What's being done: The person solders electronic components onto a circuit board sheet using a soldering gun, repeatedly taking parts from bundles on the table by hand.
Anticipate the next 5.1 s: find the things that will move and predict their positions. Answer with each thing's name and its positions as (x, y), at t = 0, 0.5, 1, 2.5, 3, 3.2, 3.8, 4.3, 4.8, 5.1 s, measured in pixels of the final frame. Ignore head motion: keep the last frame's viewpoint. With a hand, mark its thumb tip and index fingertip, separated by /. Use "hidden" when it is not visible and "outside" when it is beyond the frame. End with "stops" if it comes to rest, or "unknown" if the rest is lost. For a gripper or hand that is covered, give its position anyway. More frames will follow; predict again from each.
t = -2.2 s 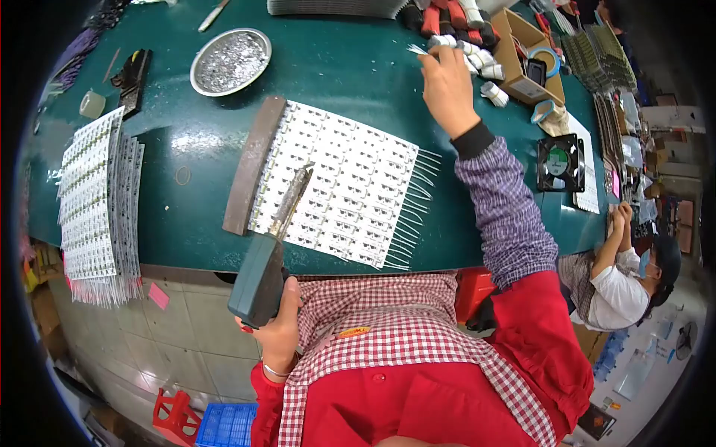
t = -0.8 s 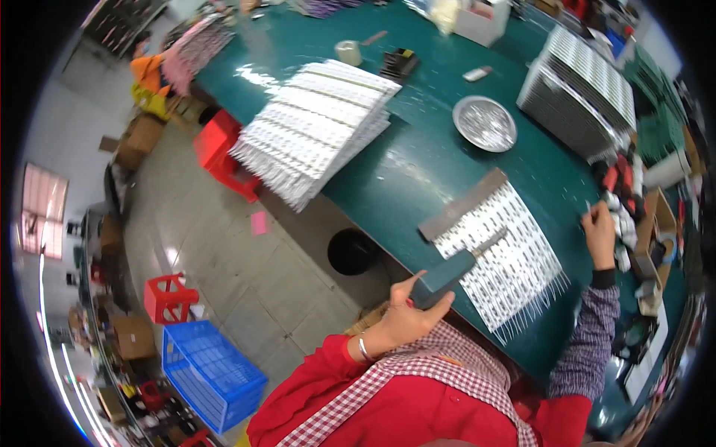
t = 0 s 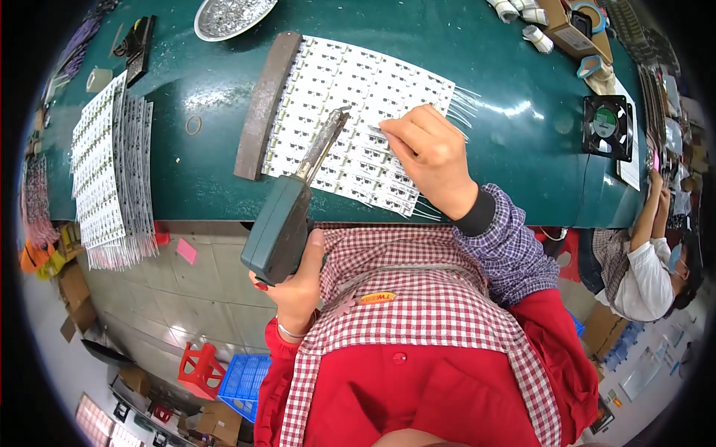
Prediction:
dark green soldering gun: (290, 203) (302, 205) (304, 206) (295, 207) (302, 205) (308, 203) (293, 209) (301, 201) (310, 195) (299, 204)
small bunch of white wires: (377, 129) (373, 131) (373, 132) (379, 127) (376, 124) (376, 124) (393, 129) (374, 121) stops
left hand: (315, 233)/(295, 216) (323, 237)/(306, 224) (326, 239)/(307, 228) (309, 241)/(296, 218) (322, 236)/(306, 221) (324, 235)/(309, 222) (319, 238)/(303, 223) (322, 232)/(306, 218) (327, 228)/(310, 214) (317, 237)/(302, 216)
right hand: (391, 135)/(387, 129) (392, 142)/(384, 132) (392, 143)/(382, 133) (400, 135)/(393, 125) (396, 133)/(387, 123) (396, 133)/(387, 123) (411, 137)/(405, 127) (394, 127)/(387, 119) (393, 127)/(386, 120) unknown

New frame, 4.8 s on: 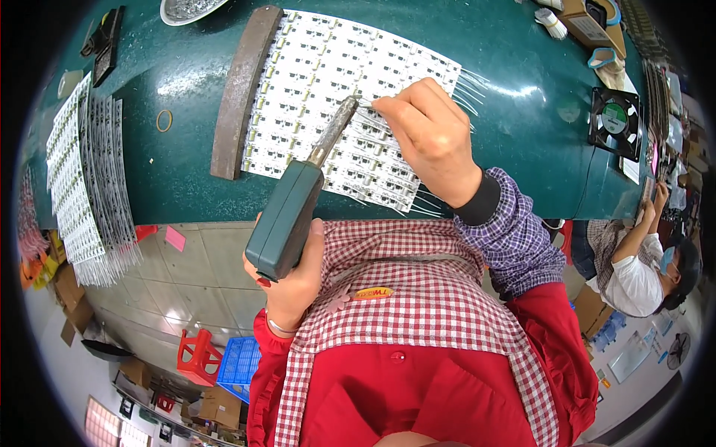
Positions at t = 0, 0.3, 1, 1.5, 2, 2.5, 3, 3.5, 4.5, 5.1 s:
dark green soldering gun: (296, 190) (285, 198) (285, 186) (297, 181) (283, 188) (288, 178) (300, 172) (285, 177) (304, 163) (281, 169)
small bunch of white wires: (368, 105) (369, 103) (370, 98) (370, 95) (379, 99) (376, 88) (375, 88) (379, 91) (379, 81) (397, 86)
left hand: (317, 225)/(298, 210) (306, 233)/(290, 212) (311, 222)/(290, 206) (318, 220)/(299, 206) (311, 222)/(290, 207) (315, 216)/(295, 204) (318, 211)/(300, 199) (312, 215)/(291, 202) (325, 205)/(308, 193) (310, 207)/(288, 194)

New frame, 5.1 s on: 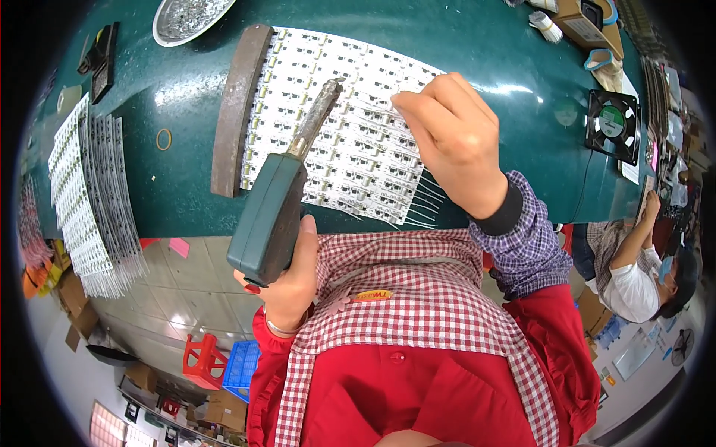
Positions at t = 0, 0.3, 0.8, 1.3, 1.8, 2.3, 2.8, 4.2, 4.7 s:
dark green soldering gun: (279, 184) (286, 176) (300, 170) (287, 177) (284, 170) (302, 161) (248, 194) (292, 156) (288, 147)
small bunch of white wires: (389, 101) (375, 87) (372, 88) (372, 89) (376, 79) (373, 81) (375, 82) (374, 75) (391, 60)
left hand: (308, 221)/(286, 209) (314, 218)/(293, 204) (321, 213)/(304, 201) (316, 216)/(296, 205) (312, 210)/(289, 196) (324, 205)/(311, 199) (276, 228)/(255, 202) (318, 199)/(297, 187) (317, 194)/(291, 179)
right hand: (411, 112)/(402, 102) (396, 100)/(390, 94) (392, 102)/(386, 95) (396, 106)/(387, 95) (396, 85)/(393, 82) (393, 92)/(386, 82) (398, 93)/(386, 83) (390, 85)/(387, 81) (413, 68)/(408, 60)

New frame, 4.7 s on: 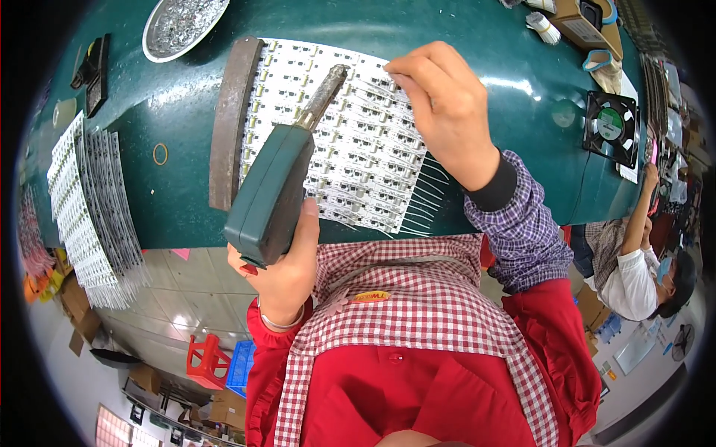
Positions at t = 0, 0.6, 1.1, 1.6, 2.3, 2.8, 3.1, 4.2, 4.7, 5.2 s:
dark green soldering gun: (283, 160) (299, 154) (275, 163) (286, 150) (301, 143) (286, 145) (295, 139) (100, 170) (162, 142) (179, 125)
small bunch of white wires: (384, 69) (371, 75) (372, 76) (374, 68) (369, 70) (369, 70) (373, 66) hidden hidden hidden
thick bundle of white wires: (543, 28) (543, 28) (543, 28) (543, 28) (543, 28) (543, 28) (543, 28) (543, 28) (534, 28) (492, 51)
tan rubber band: hidden hidden hidden hidden hidden hidden hidden (550, 28) (540, 30) (500, 56)
left hand: (313, 205)/(287, 190) (322, 201)/(302, 190) (307, 208)/(281, 193) (316, 196)/(289, 179) (322, 190)/(306, 177) (313, 192)/(286, 175) (320, 187)/(296, 168) (129, 198)/(132, 179) (166, 158)/(177, 156) (178, 149)/(165, 174)
right hand: (406, 76)/(400, 69) (384, 80)/(385, 77) (391, 84)/(385, 77) (390, 75)/(390, 74) (385, 76)/(383, 74) (381, 75)/(383, 71) (382, 69)/(385, 68) (438, 51)/(438, 44) (524, 34)/(537, 19) (480, 64)/(492, 45)

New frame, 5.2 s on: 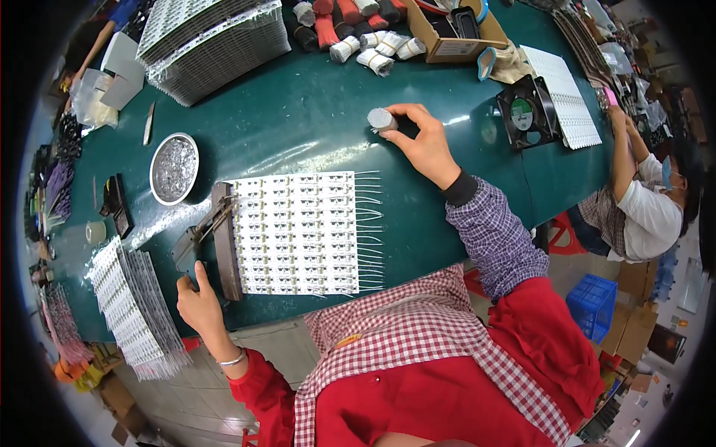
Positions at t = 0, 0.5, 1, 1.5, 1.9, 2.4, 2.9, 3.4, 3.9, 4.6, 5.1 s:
dark green soldering gun: (192, 244) (192, 244) (192, 244) (192, 244) (192, 244) (192, 244) (192, 244) (191, 249) (183, 288) (236, 248) (239, 243)
thick bundle of white wires: (383, 121) (354, 155) (339, 201) (321, 260) (332, 109) (316, 98) stops
tan rubber band: (385, 124) (352, 151) hidden hidden hidden hidden hidden hidden (162, 207) stops
small bunch of white wires: hidden hidden hidden hidden hidden hidden hidden (325, 103) (284, 143) (278, 179) (278, 180)
left hand: (196, 262)/(190, 282) (265, 215)/(261, 204) (329, 208)/(327, 212) (295, 237)/(291, 242) (162, 233)/(159, 235) (159, 236)/(153, 236) (197, 284)/(190, 283) (212, 276)/(198, 277) (219, 307)/(210, 279) (264, 271)/(252, 262) (272, 265)/(261, 260)
right hand: (385, 133)/(388, 112) (363, 144)/(332, 141) (326, 187)/(312, 201) (318, 269)/(312, 267) (325, 120)/(331, 103) (307, 117)/(317, 89) (309, 115)/(317, 76) (331, 101)/(331, 97) (299, 142)/(292, 139) (296, 176)/(283, 174) (299, 174)/(284, 175)

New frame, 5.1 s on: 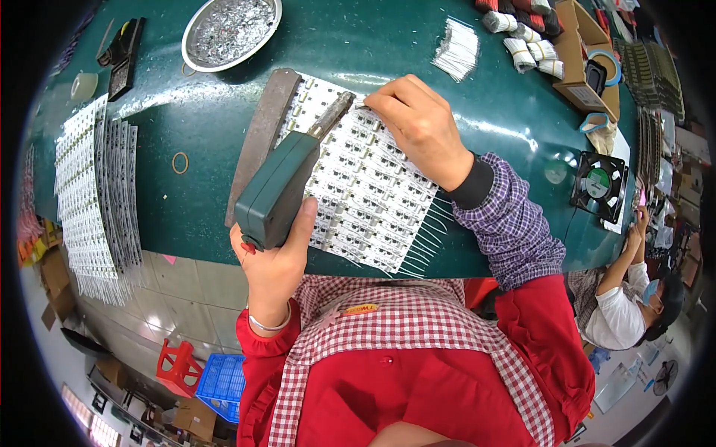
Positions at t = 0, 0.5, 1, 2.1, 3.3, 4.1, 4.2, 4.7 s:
dark green soldering gun: (290, 163) (276, 171) (286, 168) (280, 172) (281, 178) (288, 183) (291, 182) (270, 194)
small bunch of white wires: (361, 105) (363, 104) (362, 106) (363, 105) (359, 112) (355, 120) stops
left hand: (313, 205)/(297, 192) (301, 214)/(282, 197) (301, 209)/(289, 190) (296, 213)/(282, 194) (298, 218)/(284, 198) (309, 222)/(296, 210) (310, 223)/(296, 210) (287, 231)/(272, 211)
right hand: (389, 112)/(374, 103) (387, 113)/(374, 104) (386, 113)/(375, 103) (384, 114)/(375, 103) (378, 124)/(371, 110) (377, 130)/(369, 119) stops

